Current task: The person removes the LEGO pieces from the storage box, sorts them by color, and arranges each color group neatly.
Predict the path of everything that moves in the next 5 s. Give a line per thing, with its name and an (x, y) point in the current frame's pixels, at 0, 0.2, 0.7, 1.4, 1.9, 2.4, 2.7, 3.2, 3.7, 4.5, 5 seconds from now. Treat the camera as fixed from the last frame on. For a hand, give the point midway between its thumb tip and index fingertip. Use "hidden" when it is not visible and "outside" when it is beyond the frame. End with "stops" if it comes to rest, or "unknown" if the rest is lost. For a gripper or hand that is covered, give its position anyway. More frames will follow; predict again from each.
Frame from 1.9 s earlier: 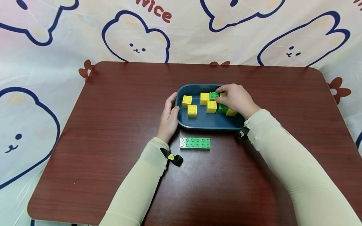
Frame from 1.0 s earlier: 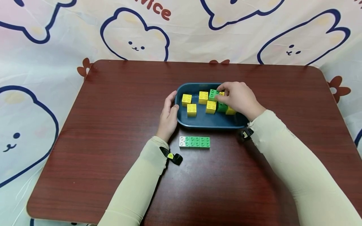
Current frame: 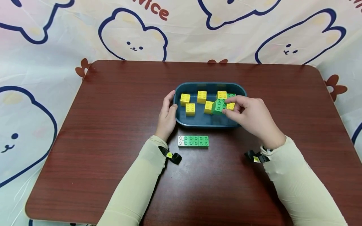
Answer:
green square LEGO brick: (219, 107) (219, 113) (221, 126) (217, 138) (216, 140) stops
right hand: (220, 107) (221, 114) (223, 128) (217, 138) (216, 140) (215, 142) (214, 142) (213, 142) (213, 142) (216, 126) (219, 118)

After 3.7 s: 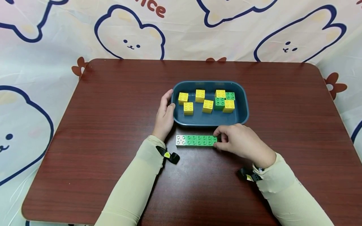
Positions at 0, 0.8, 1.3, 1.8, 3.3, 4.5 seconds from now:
green square LEGO brick: (219, 104) (219, 104) (219, 104) (219, 104) (218, 105) (220, 112)
right hand: (211, 142) (214, 125) (217, 118) (217, 115) (217, 104) (221, 112)

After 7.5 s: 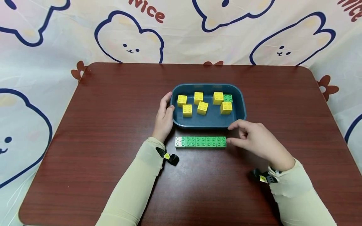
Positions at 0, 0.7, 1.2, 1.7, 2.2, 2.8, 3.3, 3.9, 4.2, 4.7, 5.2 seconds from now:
green square LEGO brick: (227, 99) (227, 99) (227, 99) (227, 99) (227, 99) (226, 100) (227, 99) (232, 101) (234, 104) (238, 123) (235, 136)
right hand: (224, 136) (234, 111) (231, 102) (228, 98) (225, 98) (226, 100) (227, 99) (232, 100) (234, 104) (241, 125) (237, 138)

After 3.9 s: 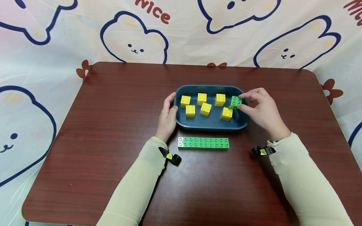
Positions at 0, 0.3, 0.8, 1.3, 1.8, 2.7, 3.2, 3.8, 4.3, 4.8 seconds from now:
green square LEGO brick: (235, 102) (238, 106) (242, 125) (238, 138) (235, 142) (234, 143) (234, 143) (233, 144) stops
right hand: (235, 102) (237, 106) (245, 127) (240, 140) (234, 144) (232, 145) (233, 145) (232, 144) (233, 139) (222, 131)

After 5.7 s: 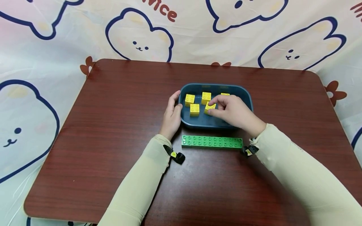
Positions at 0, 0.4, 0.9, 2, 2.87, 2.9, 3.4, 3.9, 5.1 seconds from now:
yellow square LEGO brick: (189, 100) (189, 100) (189, 100) (190, 99) (195, 100) (195, 100) (195, 98) (197, 97) (198, 152)
right hand: (204, 110) (196, 104) (189, 99) (187, 99) (192, 99) (193, 99) (193, 105) (195, 97) (195, 154)

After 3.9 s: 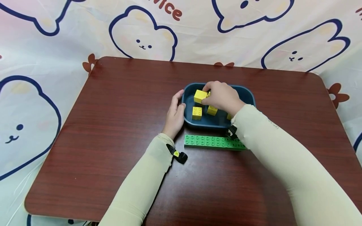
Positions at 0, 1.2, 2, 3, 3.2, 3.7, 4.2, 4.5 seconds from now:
yellow square LEGO brick: (200, 97) (201, 151) (200, 167) (201, 164) (199, 160) (192, 153) (190, 151) (190, 150)
right hand: (199, 97) (199, 154) (197, 170) (199, 164) (196, 160) (189, 153) (187, 150) (187, 151)

